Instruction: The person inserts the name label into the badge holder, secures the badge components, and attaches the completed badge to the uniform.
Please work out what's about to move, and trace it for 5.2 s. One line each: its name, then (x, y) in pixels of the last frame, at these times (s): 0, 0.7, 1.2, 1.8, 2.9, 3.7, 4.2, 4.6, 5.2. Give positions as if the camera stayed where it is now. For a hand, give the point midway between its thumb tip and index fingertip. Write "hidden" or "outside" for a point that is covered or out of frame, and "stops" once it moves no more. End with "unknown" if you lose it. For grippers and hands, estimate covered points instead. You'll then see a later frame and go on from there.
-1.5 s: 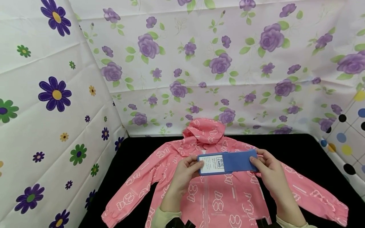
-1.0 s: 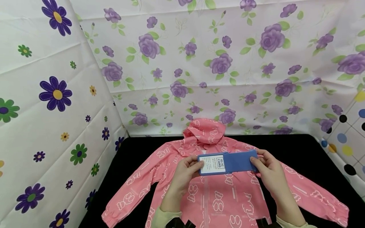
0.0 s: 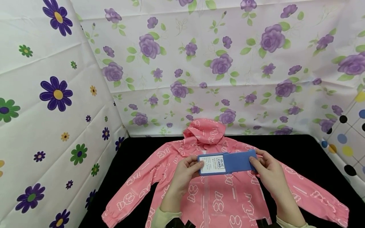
blue badge holder with name card: (226, 163) (227, 163) (227, 163) (227, 163) (222, 167) (223, 167) stops
right hand: (247, 151) (248, 151) (247, 151) (247, 151) (235, 158) (234, 162) (232, 165) stops

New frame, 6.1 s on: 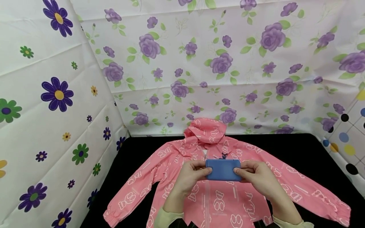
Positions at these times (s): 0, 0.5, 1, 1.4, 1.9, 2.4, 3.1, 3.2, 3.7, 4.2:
blue badge holder with name card: (224, 170) (223, 170) (222, 170) (220, 168) (218, 168) (211, 170) (201, 179) (200, 179) (202, 176) (203, 174)
left hand: (209, 165) (209, 166) (208, 165) (208, 163) (207, 163) (201, 166) (192, 176) (192, 175) (194, 173) (195, 171)

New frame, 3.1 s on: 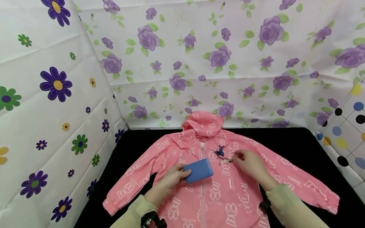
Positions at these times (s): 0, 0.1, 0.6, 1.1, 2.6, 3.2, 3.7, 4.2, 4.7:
blue badge holder with name card: (198, 171) (198, 171) (199, 168) (200, 166) (201, 166) (202, 166) (205, 167) stops
left hand: (190, 168) (190, 167) (191, 165) (192, 164) (193, 164) (194, 164) (196, 165) stops

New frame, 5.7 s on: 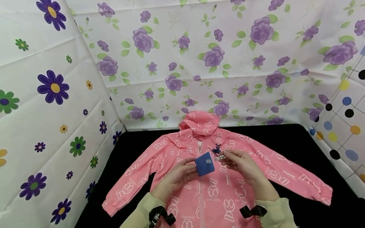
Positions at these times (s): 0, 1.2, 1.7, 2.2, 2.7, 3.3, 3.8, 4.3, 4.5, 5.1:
blue badge holder with name card: (204, 165) (218, 173) (216, 179) (210, 183) (209, 185) (213, 185) (208, 188) (208, 189) (207, 189) (211, 188)
metal badge clip with clear strap: (221, 158) (228, 161) (227, 162) (224, 165) (221, 168) stops
left hand: (194, 161) (215, 164) (216, 169) (216, 170) (216, 171) (215, 170) (215, 170) stops
right hand: (218, 152) (226, 154) (225, 156) (222, 159) (219, 160) (219, 158) (220, 157) (219, 159) stops

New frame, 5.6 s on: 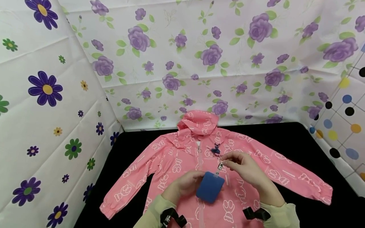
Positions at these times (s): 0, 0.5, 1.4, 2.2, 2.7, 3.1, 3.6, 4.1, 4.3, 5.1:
metal badge clip with clear strap: (221, 166) (220, 163) (214, 162) (219, 165) (217, 165) (217, 165) (214, 164) (214, 165) (214, 165) (211, 165)
left hand: (207, 175) (214, 177) (207, 175) (212, 166) (214, 156) (214, 157) (211, 157) (211, 157) (211, 156) (206, 157)

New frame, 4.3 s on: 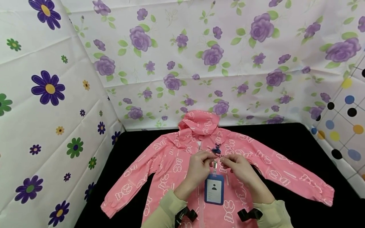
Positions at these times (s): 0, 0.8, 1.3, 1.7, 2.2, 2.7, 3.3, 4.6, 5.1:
blue badge holder with name card: (214, 189) (213, 190) (206, 184) (209, 171) (211, 169) stops
metal badge clip with clear strap: (215, 165) (211, 165) (205, 160) (210, 151) (211, 151) (213, 151) stops
left hand: (212, 156) (207, 157) (202, 152) (205, 144) (207, 144) (209, 145) stops
right hand: (218, 158) (214, 158) (218, 151) (218, 143) (215, 147) stops

